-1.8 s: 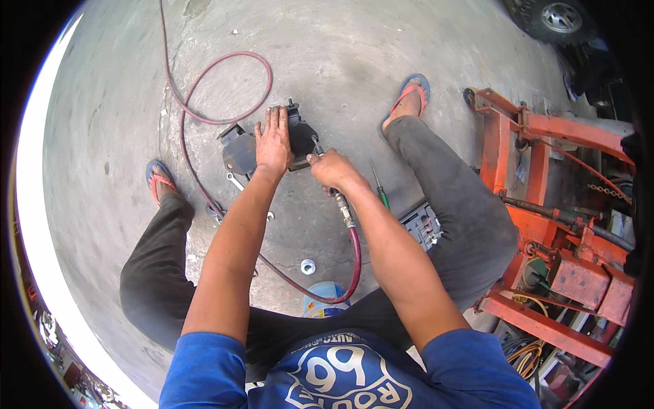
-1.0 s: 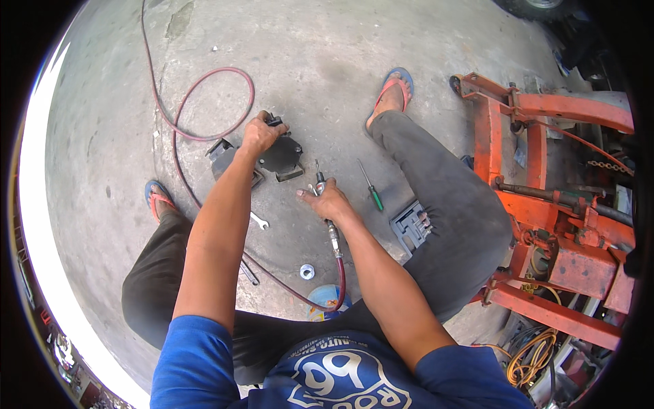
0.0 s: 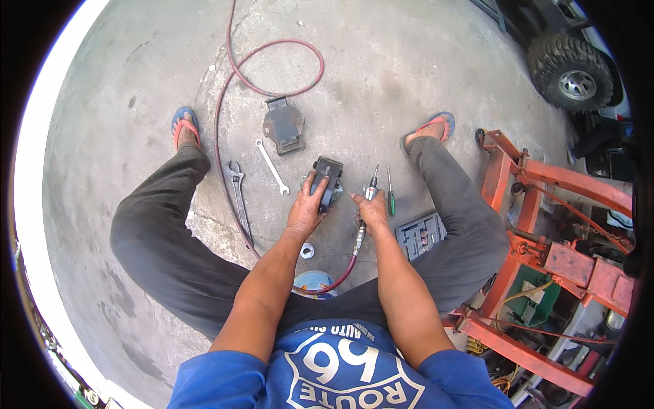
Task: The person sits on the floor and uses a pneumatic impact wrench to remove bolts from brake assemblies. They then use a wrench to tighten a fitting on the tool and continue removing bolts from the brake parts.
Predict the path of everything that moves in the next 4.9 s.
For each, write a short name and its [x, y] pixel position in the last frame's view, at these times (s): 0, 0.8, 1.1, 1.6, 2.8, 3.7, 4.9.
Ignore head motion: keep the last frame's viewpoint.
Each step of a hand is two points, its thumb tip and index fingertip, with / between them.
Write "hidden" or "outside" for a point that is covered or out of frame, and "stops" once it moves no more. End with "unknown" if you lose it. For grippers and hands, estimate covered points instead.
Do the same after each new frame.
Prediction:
black metal brake assembly: [326, 182] [310, 189] [310, 188] [326, 172] [296, 163] stops
pneumatic wrench with red air hose: [370, 196] [355, 202] [352, 200] [353, 195] [347, 190] [340, 187] [339, 196]
left hand: [330, 209]/[324, 176] [301, 221]/[302, 189] [302, 222]/[302, 187] [327, 198]/[319, 159] [303, 148]/[271, 131] [303, 151]/[276, 134] [305, 152]/[276, 136]
right hand: [352, 195]/[369, 196] [338, 198]/[356, 199] [336, 197]/[354, 197] [339, 190]/[356, 192] [330, 183]/[342, 185] [329, 180]/[336, 186] [332, 176]/[329, 189]

